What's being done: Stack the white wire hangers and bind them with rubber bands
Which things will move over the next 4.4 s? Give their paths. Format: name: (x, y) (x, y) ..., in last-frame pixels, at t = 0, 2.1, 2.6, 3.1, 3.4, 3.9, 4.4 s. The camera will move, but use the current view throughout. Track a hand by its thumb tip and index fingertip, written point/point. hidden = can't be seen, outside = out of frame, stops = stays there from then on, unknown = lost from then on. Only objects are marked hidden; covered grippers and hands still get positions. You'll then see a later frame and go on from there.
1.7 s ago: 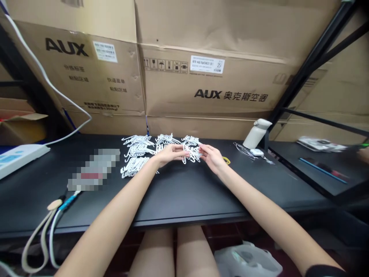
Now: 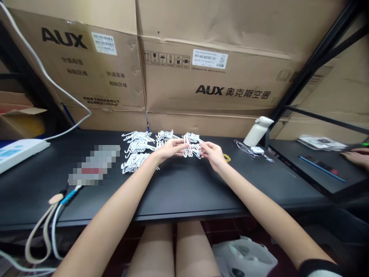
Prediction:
white wire hanger: hidden (199, 153) (204, 151) (198, 143) (192, 148) (190, 152) hidden
right hand: (199, 143)/(199, 147) (202, 155)/(204, 155) (208, 151)/(207, 152) (202, 144)/(202, 142) (194, 149)/(194, 148) (192, 153)/(190, 152) (192, 156)/(190, 154)

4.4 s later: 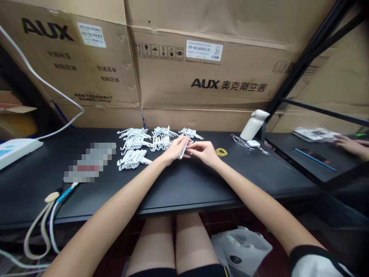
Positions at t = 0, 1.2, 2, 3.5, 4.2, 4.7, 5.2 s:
right hand: (187, 151)/(186, 149) (187, 153)/(189, 152) (188, 152)/(188, 150) (190, 146)/(192, 145) (189, 149)/(190, 148) (189, 150)/(190, 149) (200, 137)/(199, 138)

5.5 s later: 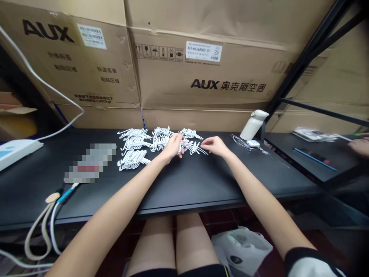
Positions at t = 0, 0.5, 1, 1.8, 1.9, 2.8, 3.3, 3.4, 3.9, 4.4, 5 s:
stack of white wire hangers: (179, 147) (179, 146) (181, 146) (184, 146) (184, 146) (185, 148) stops
white wire hanger: (197, 147) (201, 147) (197, 137) (189, 146) (189, 146) hidden hidden hidden hidden hidden hidden
left hand: (182, 134)/(183, 138) (181, 133)/(183, 138) (185, 135)/(186, 139) (187, 137)/(187, 141) (187, 137)/(188, 139) (189, 138)/(190, 142) (192, 140)/(192, 142) (192, 139)/(191, 142) (189, 136)/(190, 140) (191, 137)/(192, 140) (194, 140)/(193, 143)
right hand: (201, 145)/(202, 145) (208, 148)/(206, 150) (203, 138)/(203, 139) (192, 146)/(192, 147) stops

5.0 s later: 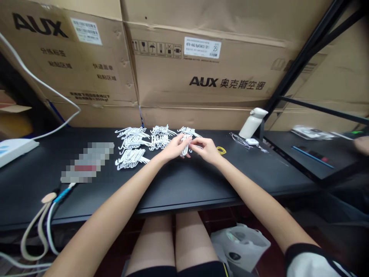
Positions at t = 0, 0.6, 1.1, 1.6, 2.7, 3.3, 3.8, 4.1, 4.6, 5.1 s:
stack of white wire hangers: (185, 148) (185, 144) (180, 143) (176, 141) (180, 143) (181, 148) stops
white wire hanger: hidden hidden (195, 145) (196, 145) (192, 134) (192, 137) (191, 138) (190, 139) (190, 138) (186, 144)
left hand: (193, 139)/(191, 142) (192, 141)/(189, 145) (186, 133)/(184, 140) (179, 130)/(180, 136) (184, 135)/(182, 141) stops
right hand: (189, 146)/(189, 148) (189, 148)/(189, 152) (200, 135)/(200, 137) (203, 148)/(201, 149) (199, 135)/(199, 133) (198, 134)/(198, 134) (198, 134)/(198, 136) (195, 136)/(195, 138) (197, 135)/(197, 137) (191, 140)/(191, 142)

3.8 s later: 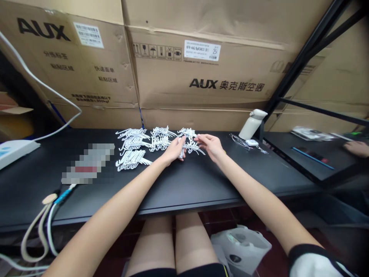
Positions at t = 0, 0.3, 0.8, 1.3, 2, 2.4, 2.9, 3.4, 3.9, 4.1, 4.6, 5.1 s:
white wire hanger: (191, 139) (190, 140) (191, 140) (186, 145) (185, 146) (186, 147) hidden hidden hidden hidden hidden hidden
left hand: (187, 136)/(185, 144) (187, 136)/(185, 144) (187, 135)/(185, 143) (186, 135)/(184, 142) (186, 136)/(186, 143) (189, 141)/(188, 142) (190, 146)/(191, 145) (191, 144)/(192, 140) (191, 141)/(192, 141) stops
right hand: (198, 135)/(198, 137) (196, 137)/(195, 139) (197, 136)/(197, 138) (191, 141)/(191, 143) (190, 146)/(190, 146) (190, 146)/(192, 147) (189, 150)/(189, 151) stops

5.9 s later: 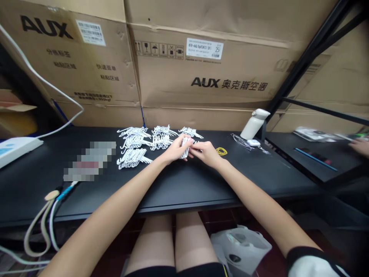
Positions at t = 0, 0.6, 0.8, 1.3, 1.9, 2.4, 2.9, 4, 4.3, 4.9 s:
stack of white wire hangers: (186, 148) (177, 141) (173, 140) (174, 140) (174, 140) (175, 141) (182, 146) (185, 147) stops
white wire hanger: hidden (195, 147) (195, 146) (199, 145) (197, 146) (205, 146) (196, 139) (191, 144) (189, 146) hidden
left hand: (195, 141)/(192, 141) (184, 131)/(182, 134) (179, 128)/(178, 131) (179, 129)/(178, 131) (180, 129)/(179, 132) (180, 130)/(180, 132) (191, 137)/(188, 140) (191, 138)/(190, 140) (192, 140)/(191, 136) (193, 140)/(192, 141)
right hand: (190, 149)/(192, 157) (205, 135)/(204, 139) (200, 146)/(201, 149) (208, 147)/(204, 148) (202, 146)/(201, 148) (211, 147)/(210, 148) (200, 140)/(199, 140) (194, 146)/(192, 147) (193, 148)/(190, 148) (189, 150)/(190, 151)

